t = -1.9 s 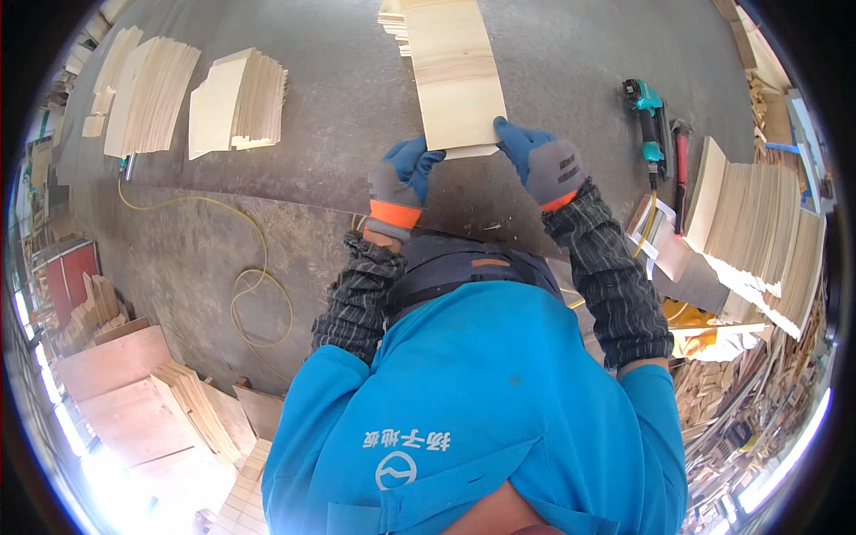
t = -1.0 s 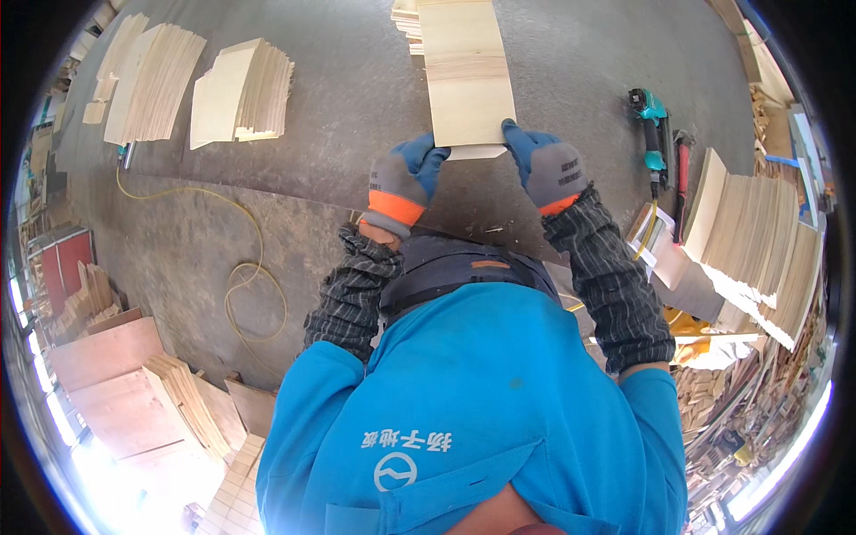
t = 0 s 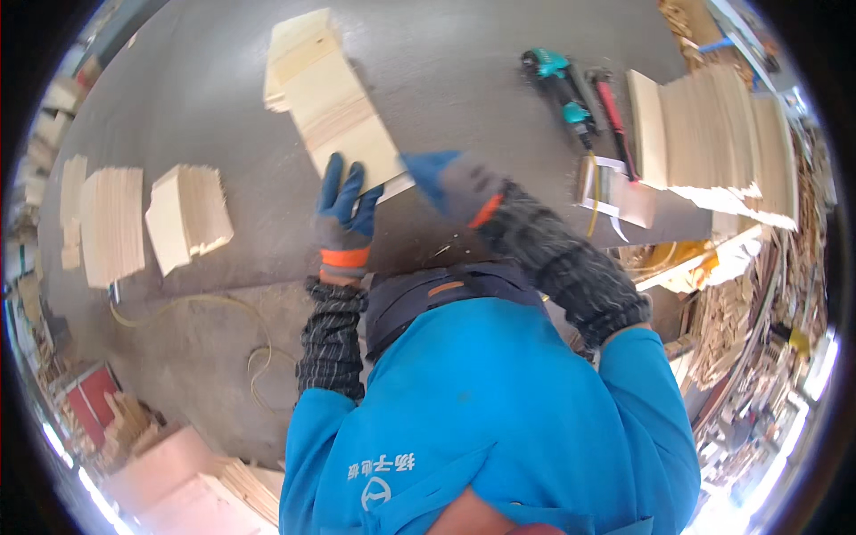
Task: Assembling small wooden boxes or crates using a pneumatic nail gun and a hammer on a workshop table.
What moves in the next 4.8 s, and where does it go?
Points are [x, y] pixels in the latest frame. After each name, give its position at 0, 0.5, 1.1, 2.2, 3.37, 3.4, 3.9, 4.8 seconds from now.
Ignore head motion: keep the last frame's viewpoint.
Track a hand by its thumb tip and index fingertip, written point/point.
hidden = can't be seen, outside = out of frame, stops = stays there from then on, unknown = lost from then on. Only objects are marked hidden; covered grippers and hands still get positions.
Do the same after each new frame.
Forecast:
long plywood panel: [337, 114] [340, 124] [346, 126] [348, 126] [349, 125] stops
teal pneumatic nail gun: [562, 91] [558, 78] [587, 64] [469, 183] [469, 185] [470, 185] [521, 182] [450, 208]
left hand: [378, 189]/[362, 167] [380, 189]/[362, 167] [387, 190]/[367, 166] [396, 189]/[376, 166] [400, 188]/[379, 166] [400, 188]/[379, 166] [369, 212]/[347, 183] [369, 205]/[357, 187]
right hand: [422, 182]/[412, 163] [558, 102]/[578, 78] [597, 90]/[599, 75] [465, 231]/[459, 206] [463, 234]/[460, 207] [463, 234]/[459, 206] [510, 234]/[505, 215] [448, 261]/[440, 228]

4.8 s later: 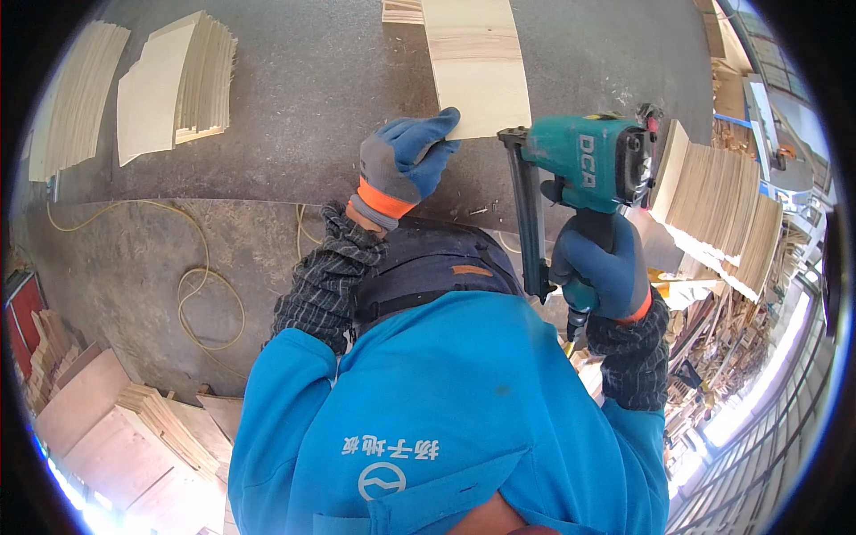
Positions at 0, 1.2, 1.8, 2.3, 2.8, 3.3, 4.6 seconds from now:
long plywood panel: [476, 56] [475, 56] [474, 55] [471, 55] [473, 56] [472, 55] [415, 51]
teal pneumatic nail gun: [582, 191] [552, 180] [558, 180] [584, 180] [578, 181] [585, 181] [549, 182]
left hand: [454, 143]/[457, 118] [458, 145]/[456, 119] [455, 146]/[454, 123] [454, 144]/[453, 120] [455, 145]/[454, 122] [453, 145]/[452, 122] [407, 74]/[356, 55]
right hand: [572, 242]/[555, 203] [545, 231]/[529, 192] [549, 228]/[535, 194] [574, 226]/[560, 196] [570, 223]/[553, 189] [577, 226]/[558, 194] [626, 166]/[642, 162]

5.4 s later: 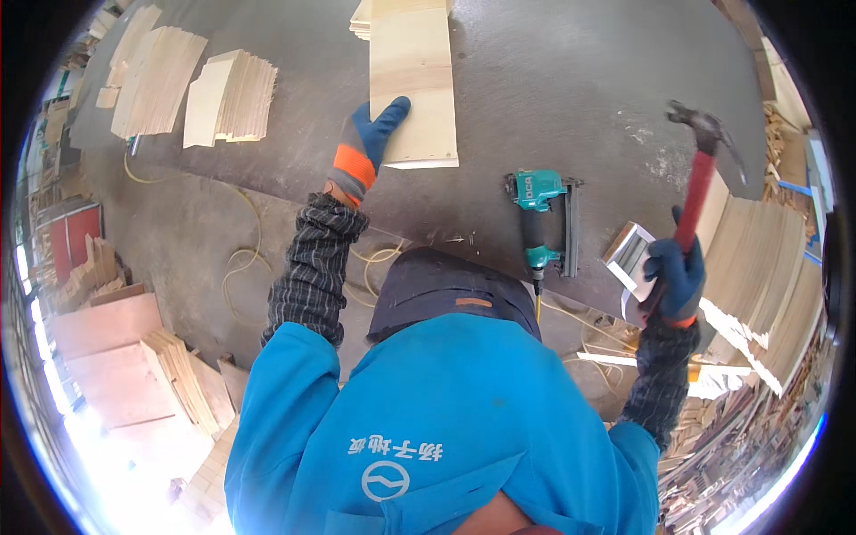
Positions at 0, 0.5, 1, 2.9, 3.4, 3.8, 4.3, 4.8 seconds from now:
long plywood panel: [412, 80] [422, 79] [426, 82] [512, 197] [620, 170] [561, 136] [548, 133] [502, 113]
small plywood end piece: [425, 165] [432, 162] [438, 165] hidden [522, 105] [498, 64] [502, 56] [527, 15]
small plywood end piece: [207, 102] [207, 102] [207, 102] [207, 102] [207, 102] [212, 97] [210, 91] [440, 182]
red-handled claw hammer: [697, 191] [528, 206] [531, 203] [604, 192] stops
left hand: [407, 100]/[407, 106] [420, 97]/[422, 101] [425, 101]/[427, 105] [446, 189]/[458, 169] [279, 89]/[242, 81] [236, 108]/[203, 98] [201, 104]/[194, 91] [420, 187]/[420, 172]
right hand: [671, 241]/[676, 215] [536, 271]/[545, 234] [541, 265]/[548, 234] [647, 209]/[632, 189] [676, 277]/[660, 254] [586, 238]/[575, 213] [549, 240]/[548, 208] [504, 177]/[516, 158]

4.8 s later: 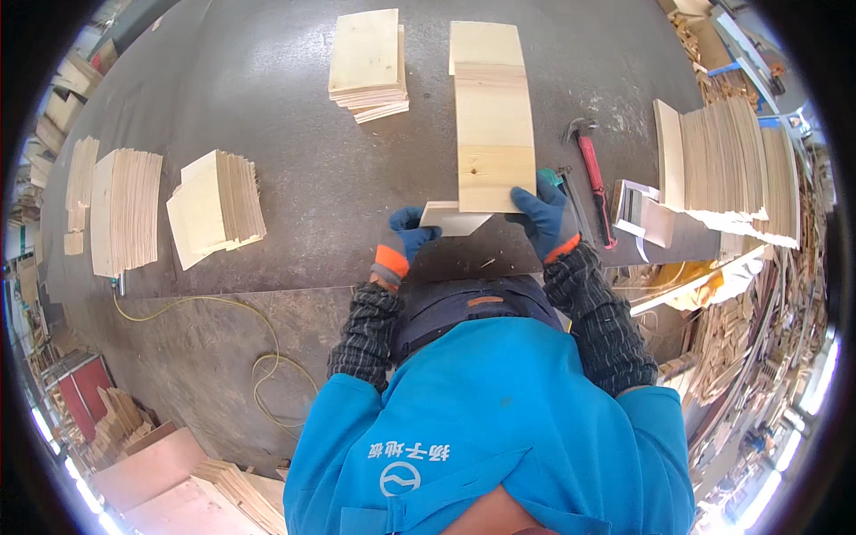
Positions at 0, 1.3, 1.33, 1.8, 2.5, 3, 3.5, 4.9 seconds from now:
small plywood end piece: [484, 43] [494, 57] [493, 56] [492, 53] [494, 59] [494, 58] hidden hidden
small plywood end piece: [455, 218] [489, 212] [490, 212] [487, 209] [494, 200] [492, 197] [493, 199] hidden
left hand: [438, 230]/[431, 216] [462, 214]/[451, 184] [461, 213]/[452, 184] [458, 205]/[451, 190] [463, 196]/[455, 180] [462, 195]/[458, 180] [462, 199]/[458, 184] [487, 149]/[479, 145]
right hand: [520, 191]/[518, 170] [523, 222]/[534, 186] [521, 223]/[531, 187] [522, 213]/[524, 186] [529, 202]/[529, 179] [527, 198]/[527, 177] [531, 204]/[527, 183] [537, 231]/[562, 199]

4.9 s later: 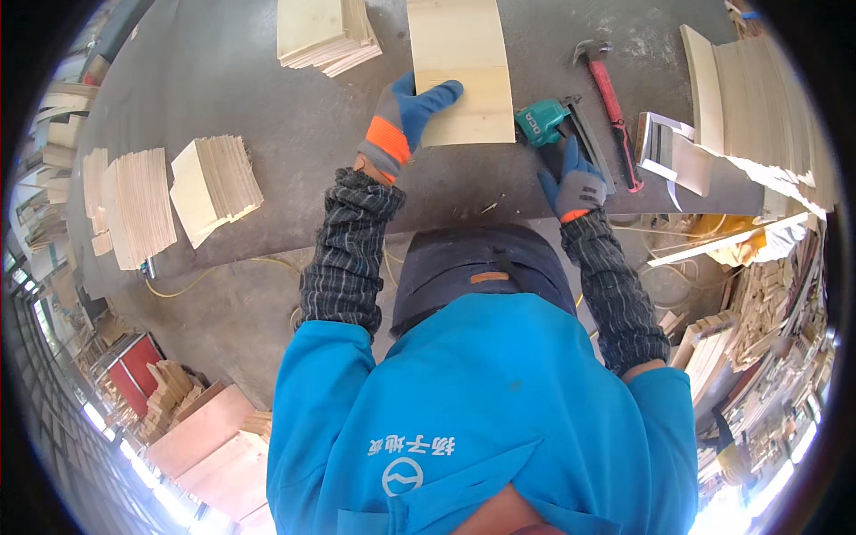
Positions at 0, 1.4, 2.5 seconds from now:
teal pneumatic nail gun: [556, 139] [564, 200] [564, 199]
left hand: [458, 85]/[455, 81] [474, 86]/[477, 80] [477, 89]/[476, 81]
right hand: [546, 171]/[574, 134] [545, 245]/[543, 251] [541, 242]/[544, 243]

